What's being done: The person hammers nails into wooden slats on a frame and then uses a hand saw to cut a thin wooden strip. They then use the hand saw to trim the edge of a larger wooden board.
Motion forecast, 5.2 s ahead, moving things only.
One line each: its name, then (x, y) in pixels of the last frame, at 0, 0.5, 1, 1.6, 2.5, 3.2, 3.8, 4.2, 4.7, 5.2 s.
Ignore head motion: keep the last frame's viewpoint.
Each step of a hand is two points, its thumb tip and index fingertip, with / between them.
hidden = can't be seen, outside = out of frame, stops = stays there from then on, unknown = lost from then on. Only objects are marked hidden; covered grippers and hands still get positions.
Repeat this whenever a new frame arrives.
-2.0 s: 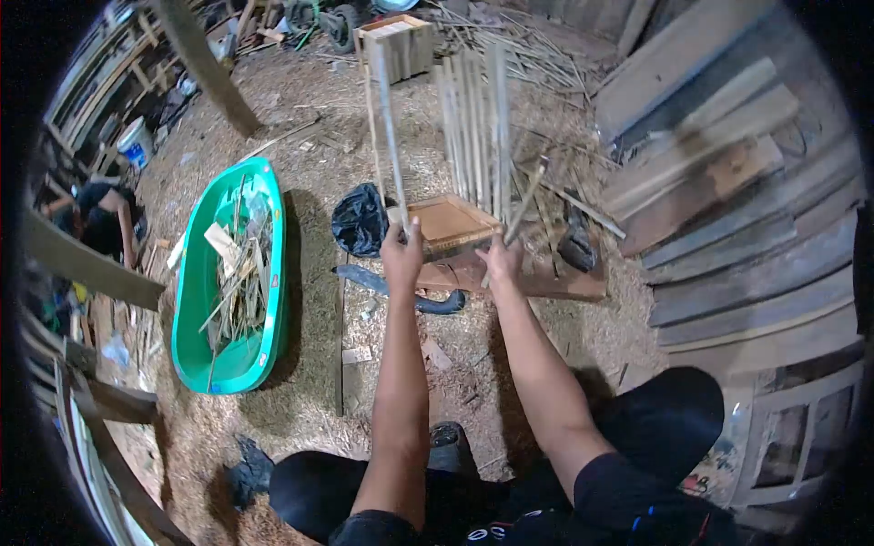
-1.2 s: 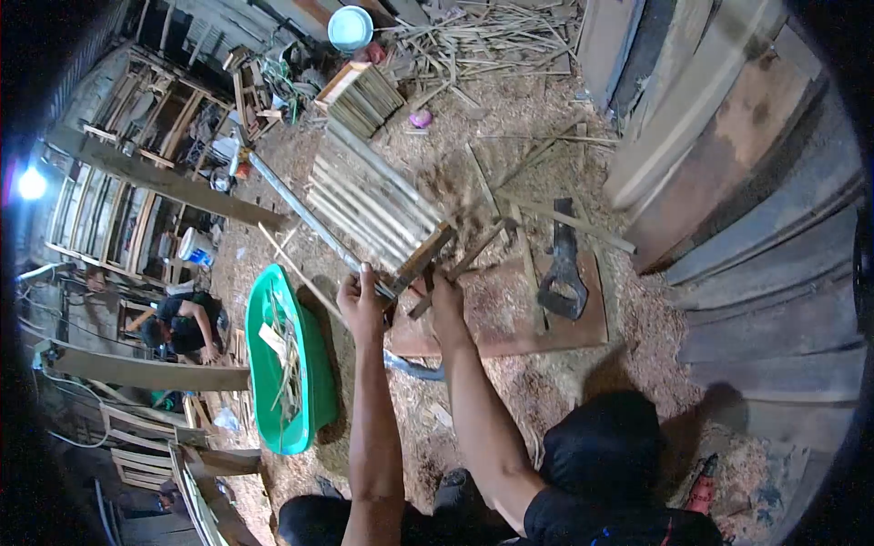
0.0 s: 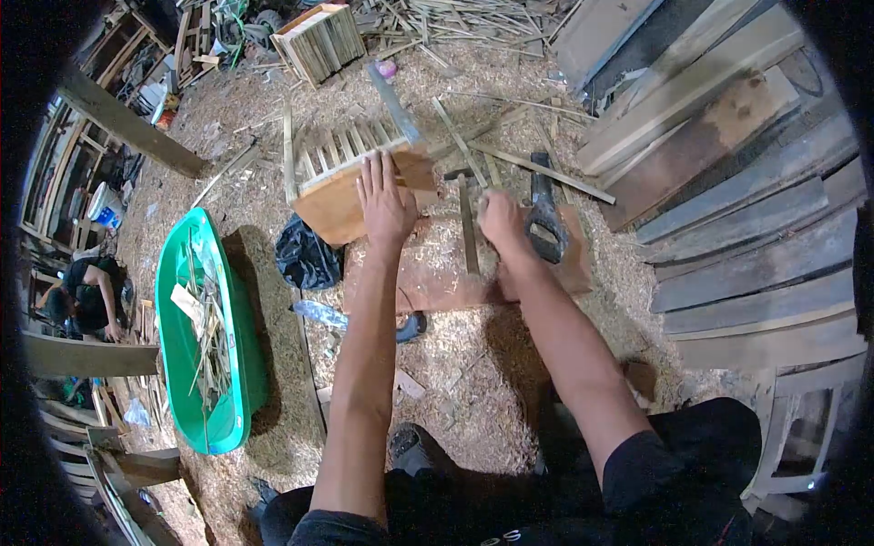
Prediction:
thin wooden strip: (460, 142) (461, 142) (464, 113) (439, 39) outside (461, 160) (450, 206) (453, 210) (449, 245) (449, 245)
thin wooden strip: (494, 177) (494, 177) (494, 177) (494, 177) (494, 177) (499, 191) (502, 200) (498, 205) (455, 139) (442, 117)
left hand: (407, 190)/(384, 153) (429, 190)/(418, 152) (434, 189)/(419, 151) (436, 113)/(437, 102) (461, 175)/(461, 164) (459, 200)/(460, 203) (464, 241)/(450, 228) (465, 251)/(457, 243) (439, 154)/(445, 156) (440, 135)/(441, 128)
right hand: (481, 200)/(486, 197) (490, 184)/(487, 172) (489, 168)/(484, 170) (461, 154)/(458, 141) (457, 5)/outside (467, 157)/(466, 154) (511, 233)/(517, 217) (507, 243)/(519, 232) (493, 182)/(487, 185) (475, 189)/(472, 183)

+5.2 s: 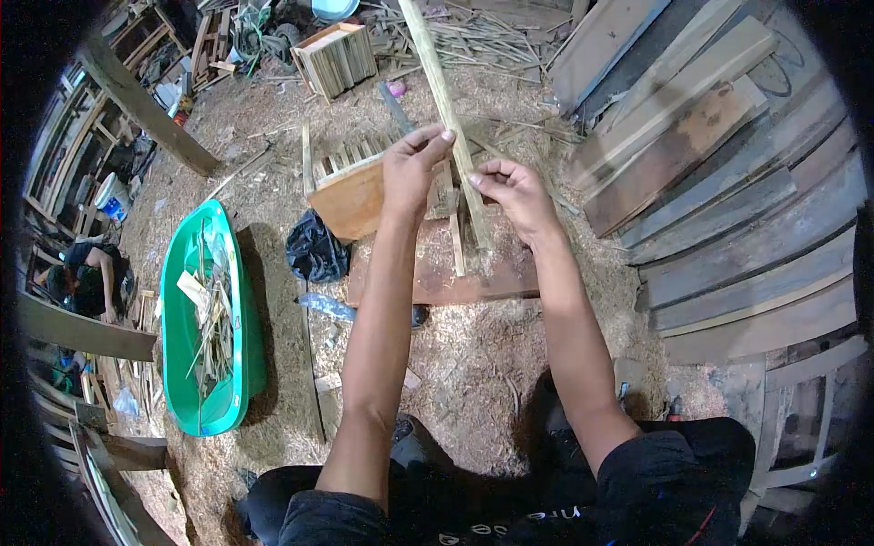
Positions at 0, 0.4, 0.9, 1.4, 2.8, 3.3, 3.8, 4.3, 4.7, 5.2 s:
slatted wooden frame with board base: (358, 182) (358, 182) (358, 182) (358, 182) (359, 178) (372, 181) (374, 203) (369, 193) stops
thin wooden strip: (449, 123) (449, 102) (474, 173) (416, 148) (527, 163) (474, 152) (446, 129) (430, 131) (427, 128) (422, 129)
left hand: (448, 133)/(449, 129) (454, 138)/(455, 135) (453, 197)/(452, 195) (372, 112)/(376, 110) (401, 158)/(380, 145) (431, 188)/(410, 169) (430, 244)/(417, 217) (437, 235)/(417, 207) stops
right hand: (474, 177)/(471, 173) (474, 184)/(473, 177) (491, 207)/(489, 211) (482, 213)/(483, 219) (541, 141)/(527, 136) (476, 149)/(472, 144) (446, 132)/(451, 128) (435, 131)/(439, 127) (431, 133)/(434, 130) (425, 141)/(433, 134)

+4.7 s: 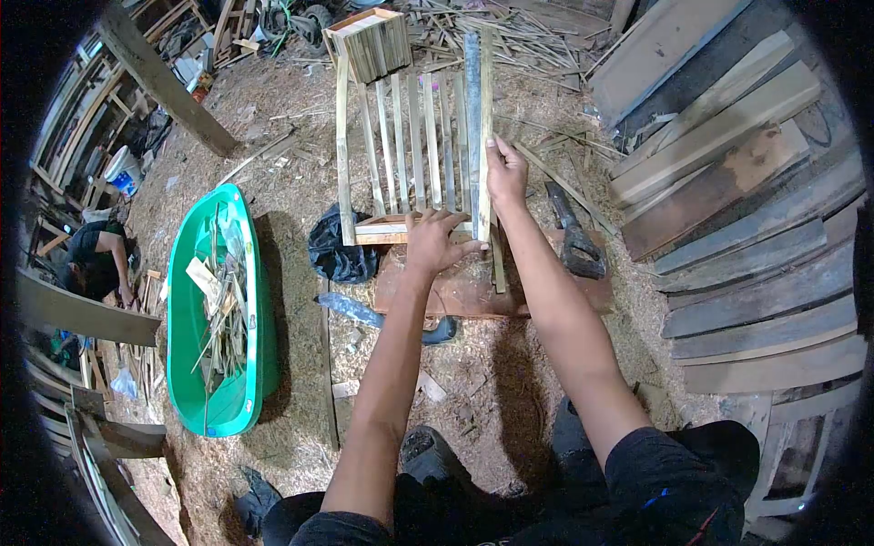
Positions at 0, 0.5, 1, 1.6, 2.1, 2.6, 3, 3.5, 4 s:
slatted wooden frame with board base: (412, 195) (412, 197) (410, 198) (411, 199) (410, 199) (413, 200) (408, 203) (406, 216) (404, 223)
thin wooden strip: (486, 134) (482, 134) (480, 133) (479, 131) (479, 133) (480, 140) (480, 135) (478, 151) (477, 163)
left hand: (486, 250)/(464, 216) (485, 253)/(464, 217) (483, 253)/(463, 217) (481, 250)/(463, 217) (473, 248)/(463, 216) (468, 249)/(464, 220) (452, 179)/(451, 175) (473, 158)/(481, 161) (477, 155)/(483, 159)
right hand: (488, 139)/(488, 135) (480, 147)/(488, 139) (475, 173)/(489, 152) (475, 170)/(487, 149) (477, 169)/(488, 149) (477, 175)/(469, 178) (477, 195)/(485, 183) (473, 238)/(474, 228) (473, 250)/(472, 242)

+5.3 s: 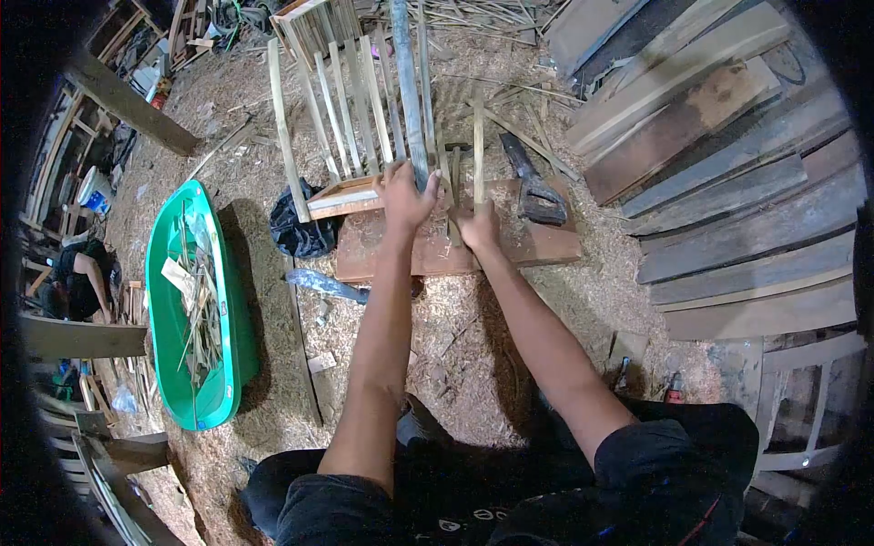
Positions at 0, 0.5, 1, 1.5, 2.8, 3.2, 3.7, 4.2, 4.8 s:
slatted wooden frame with board base: (366, 167) (367, 144) stops
thin wooden strip: (479, 167) (478, 173) (475, 131) (445, 201) (346, 289) (326, 288) stops
hand saw with black handle: (533, 184) (533, 184) (533, 184) (528, 173) (441, 187) (415, 268) (413, 269) (411, 266) (417, 272)
left hand: (437, 174)/(416, 169) (414, 153)/(404, 128) (442, 152)/(444, 156) (444, 207)/(442, 200) (394, 252)/(398, 227) (389, 259)/(386, 241) stops
right hand: (446, 206)/(479, 199) (463, 195)/(467, 197) (476, 177)/(474, 183) (511, 198)/(523, 188) (460, 231)/(451, 246) (433, 303)/(442, 313) (425, 299)/(438, 311) (425, 299)/(439, 313) (430, 307)/(444, 319)

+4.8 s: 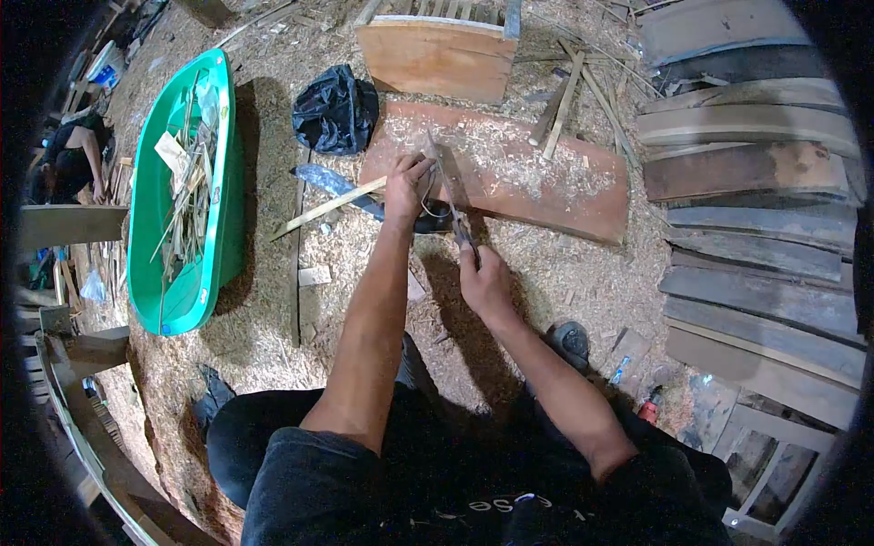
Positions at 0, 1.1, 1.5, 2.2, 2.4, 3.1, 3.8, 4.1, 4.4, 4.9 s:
slatted wooden frame with board base: (440, 46) (440, 46) (440, 46) (446, 47) (452, 49) (450, 74) (447, 67) (450, 63) (451, 68) (445, 82)
thin wooden strip: (350, 198) (348, 204) (372, 174) (329, 63) (303, 47) (325, 68) (321, 79) (327, 76) (337, 79) (324, 106)
hand saw with black handle: (455, 202) (467, 168) (580, 83) (575, 71) (591, 47) (529, 32) (522, 59) (501, 52) (496, 69) (491, 111)
left hand: (428, 175)/(431, 161) (429, 164)/(431, 154) (475, 99)/(460, 81) (455, 44)/(453, 35) (450, 50)/(444, 43) (472, 51)/(464, 38) (443, 87)/(462, 59) (457, 90)/(473, 62) (465, 88)/(469, 68) (470, 106)/(469, 95)
right hand: (467, 247)/(475, 264) (477, 220)/(483, 236) (549, 117)/(550, 132) (548, 115)/(548, 128) (568, 107)/(564, 120) (542, 90)/(536, 98) (514, 130)/(512, 142) (497, 128)/(496, 152) (494, 123)/(495, 138) (483, 173)/(491, 198)

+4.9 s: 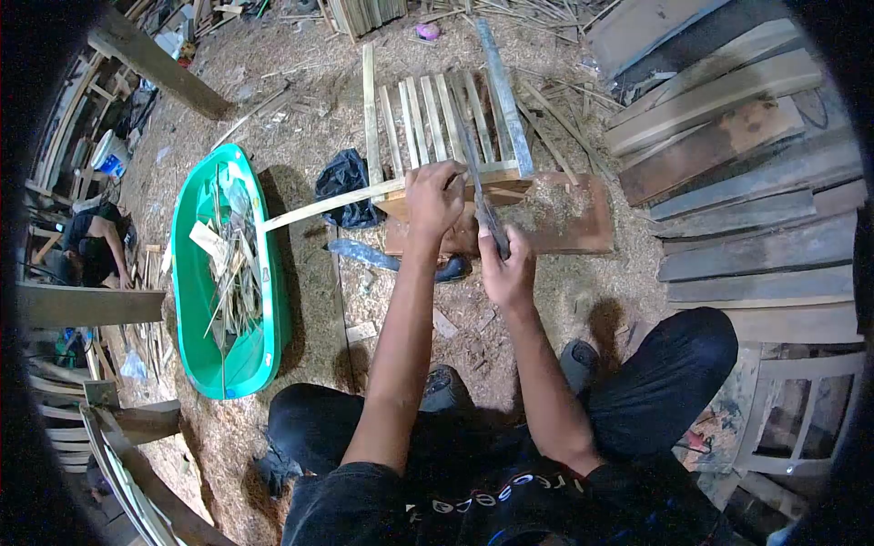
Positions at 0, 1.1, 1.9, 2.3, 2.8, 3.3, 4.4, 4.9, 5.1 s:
right hand: (481, 229)/(491, 245) (488, 246)/(499, 265) (505, 230)/(506, 252) (487, 224)/(491, 238) (491, 239)/(493, 248) (488, 224)/(490, 239) (494, 236)/(497, 256) stops

